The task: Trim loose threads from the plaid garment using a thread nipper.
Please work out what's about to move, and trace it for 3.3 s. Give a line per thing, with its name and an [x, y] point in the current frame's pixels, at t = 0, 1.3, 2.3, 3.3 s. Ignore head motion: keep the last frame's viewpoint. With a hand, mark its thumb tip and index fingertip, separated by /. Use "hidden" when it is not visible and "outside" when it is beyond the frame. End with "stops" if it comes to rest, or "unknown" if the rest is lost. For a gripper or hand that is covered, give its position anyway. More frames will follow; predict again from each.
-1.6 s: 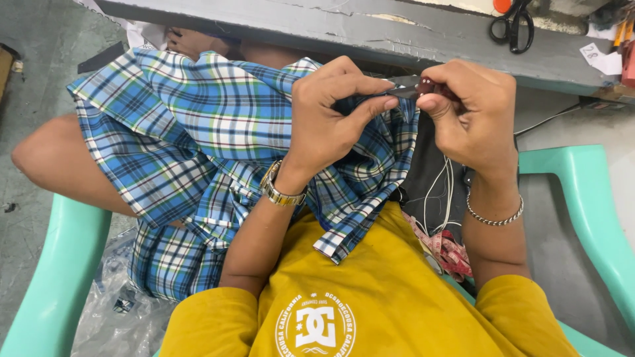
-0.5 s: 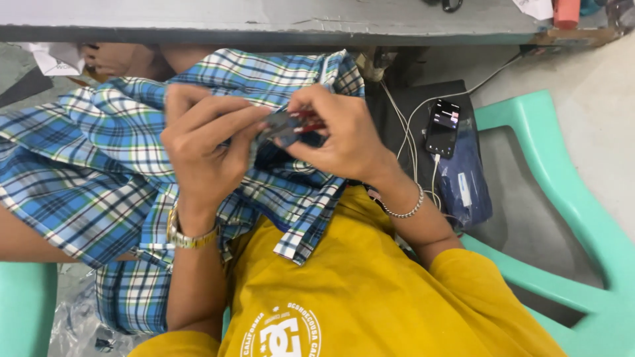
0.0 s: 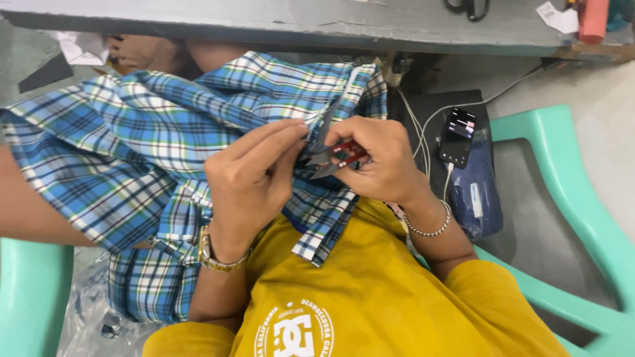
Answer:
blue plaid garment: [189, 149] [191, 139] [220, 151] [245, 151]
red-handled thread nipper: [343, 156] outside hidden hidden
left hand: [295, 135]/[305, 130] [285, 156]/[287, 156] [229, 122]/[231, 114] [239, 124]/[235, 120]
right hand: [330, 152]/[329, 147] [397, 3]/outside [470, 17]/[443, 54] [465, 128]/[488, 134]

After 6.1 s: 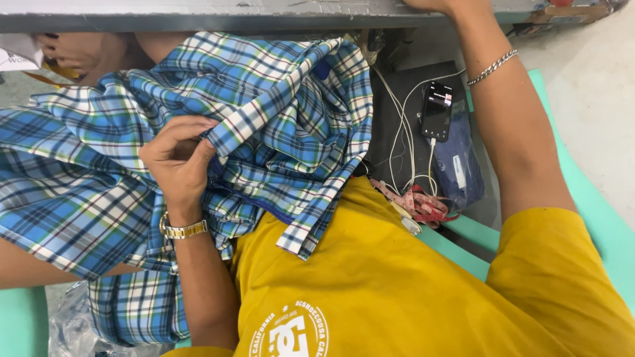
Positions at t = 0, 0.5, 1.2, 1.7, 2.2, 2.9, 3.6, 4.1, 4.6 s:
blue plaid garment: [213, 159] [209, 155] [156, 166] [150, 172] [163, 166] [178, 155] [166, 150] [179, 159] [177, 158]
red-handled thread nipper: hidden hidden outside [392, 129] [393, 118] [332, 143] [346, 158] [374, 146] [369, 155]
left hand: [218, 138]/[212, 129] [218, 131]/[212, 123] [242, 120]/[246, 115] [320, 155]/[325, 151] [302, 115]/[316, 125] [311, 166]/[302, 155] [298, 145]/[289, 134] [289, 150]/[303, 143] [325, 163]/[325, 150]

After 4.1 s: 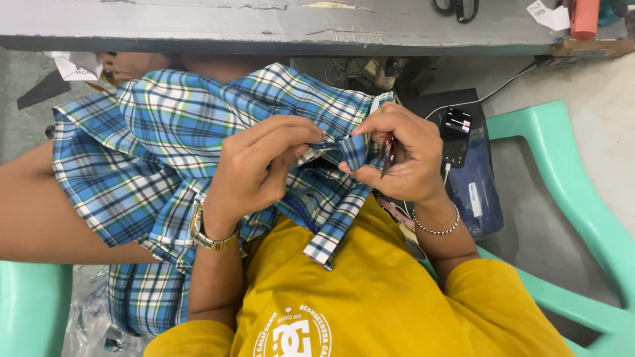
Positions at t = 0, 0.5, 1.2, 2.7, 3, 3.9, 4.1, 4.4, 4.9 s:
blue plaid garment: [208, 154] [207, 152] [212, 154] [207, 153] [231, 148] stops
red-handled thread nipper: [389, 152] [384, 160] [386, 55] [409, 3] stops
left hand: [305, 145]/[318, 139] [337, 158]/[338, 147] [316, 156]/[317, 159] [318, 129]/[317, 125] outside outside outside outside outside
right hand: [338, 161]/[356, 134] [338, 170]/[352, 142] [351, 71]/[367, 39] [349, 113]/[346, 93] [347, 40]/[351, 30] [341, 43]/[343, 27] [341, 45]/[342, 26] stops

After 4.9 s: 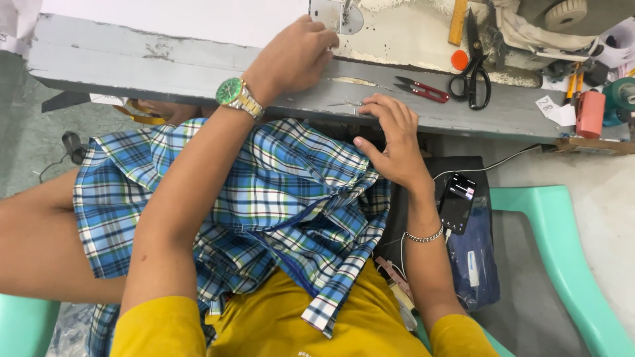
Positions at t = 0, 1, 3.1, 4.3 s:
left hand: [323, 45]/[330, 47] [334, 27]/[332, 40] [313, 23]/[311, 25] [316, 28]/[289, 42]
right hand: [355, 137]/[358, 115] [342, 54]/[345, 19] [323, 46]/[337, 32] [321, 42]/[334, 25]

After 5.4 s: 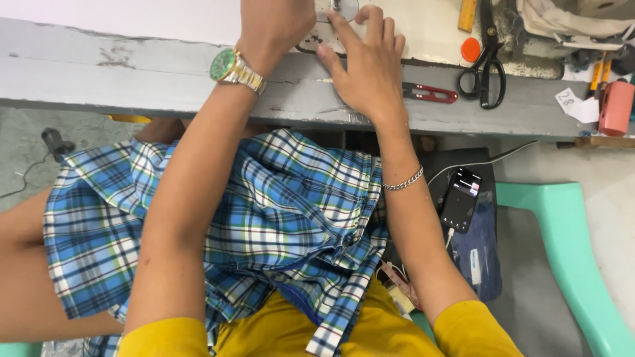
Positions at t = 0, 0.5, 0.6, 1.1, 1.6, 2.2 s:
right hand: [323, 47]/[332, 17] [508, 200]/[518, 199] [502, 211]/[518, 213] [484, 202]/[499, 207] [483, 207]/[491, 202] [479, 205]/[492, 200]

